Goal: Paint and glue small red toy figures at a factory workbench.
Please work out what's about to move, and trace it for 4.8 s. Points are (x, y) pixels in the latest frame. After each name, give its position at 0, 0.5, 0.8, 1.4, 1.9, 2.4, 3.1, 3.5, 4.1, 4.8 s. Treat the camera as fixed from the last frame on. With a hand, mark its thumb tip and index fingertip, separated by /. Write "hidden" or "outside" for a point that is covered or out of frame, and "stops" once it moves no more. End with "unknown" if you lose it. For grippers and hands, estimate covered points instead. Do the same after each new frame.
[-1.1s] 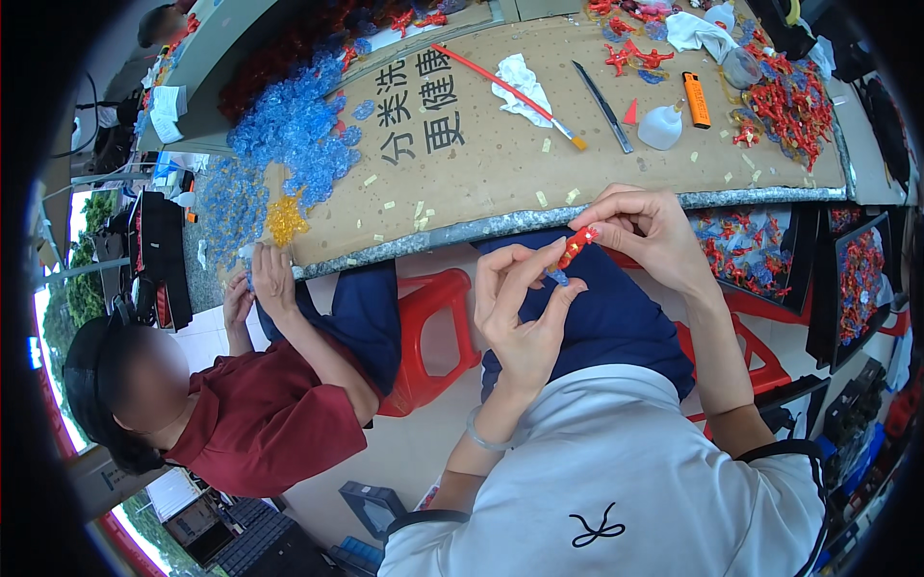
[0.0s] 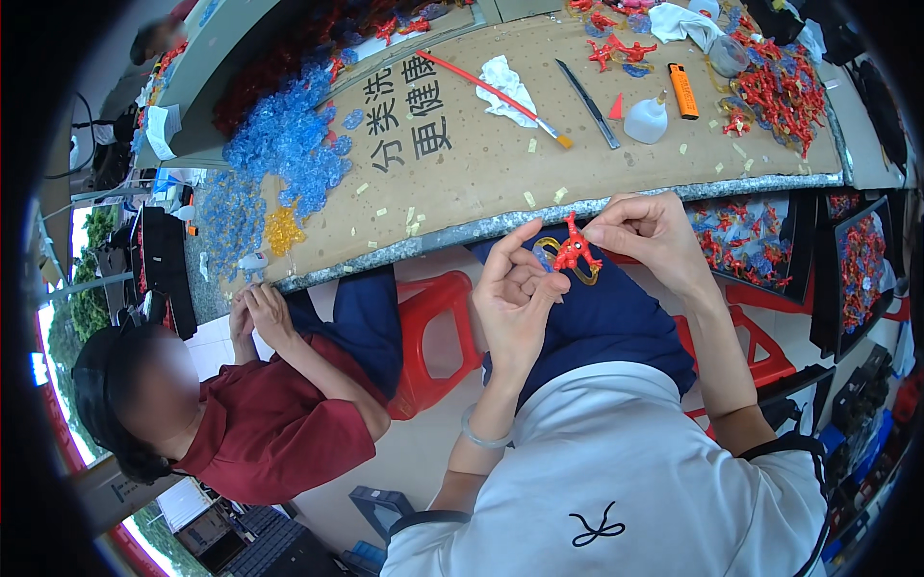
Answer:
red toy figure with blue and yellow parts: (572, 251) (689, 262) hidden hidden hidden hidden hidden hidden hidden hidden
left hand: (573, 275)/(534, 223) (579, 269)/(553, 222) (585, 253)/(572, 214) (558, 277)/(556, 246) (504, 305)/(507, 281) (361, 140)/(337, 111) (727, 370)/(698, 265) (646, 348)/(604, 250) (608, 326)/(569, 251) (612, 322)/(594, 271)
right hand: (592, 232)/(586, 232) (706, 255)/(704, 272) (855, 280)/(847, 275) (729, 222)/(738, 208) (732, 214)/(736, 206) (448, 380)/(425, 311) unknown

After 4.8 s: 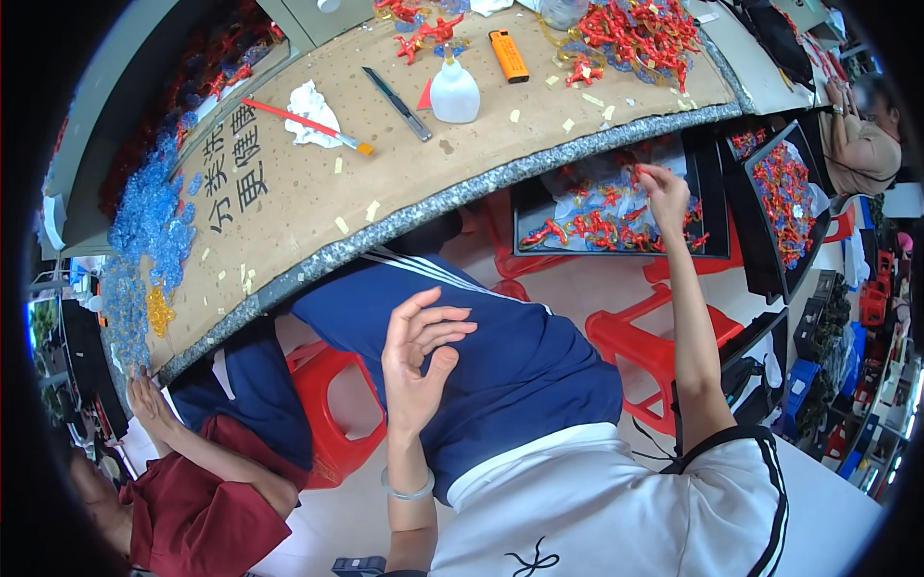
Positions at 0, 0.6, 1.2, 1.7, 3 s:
red toy figure with blue and yellow parts: (632, 176) (450, 312) (364, 292) (332, 314) (379, 322)
red-handled paintbrush: (306, 124) (306, 124) (306, 124) (288, 105) (447, 235)
left hand: (458, 348)/(435, 292) (461, 329)/(438, 286) (372, 307)/(351, 280) (343, 331)/(316, 307) (379, 342)/(347, 310)
right hand: (639, 175)/(640, 169) (447, 298)/(438, 291) (373, 168)/(375, 155) (347, 118)/(347, 101) (399, 290)/(403, 276)

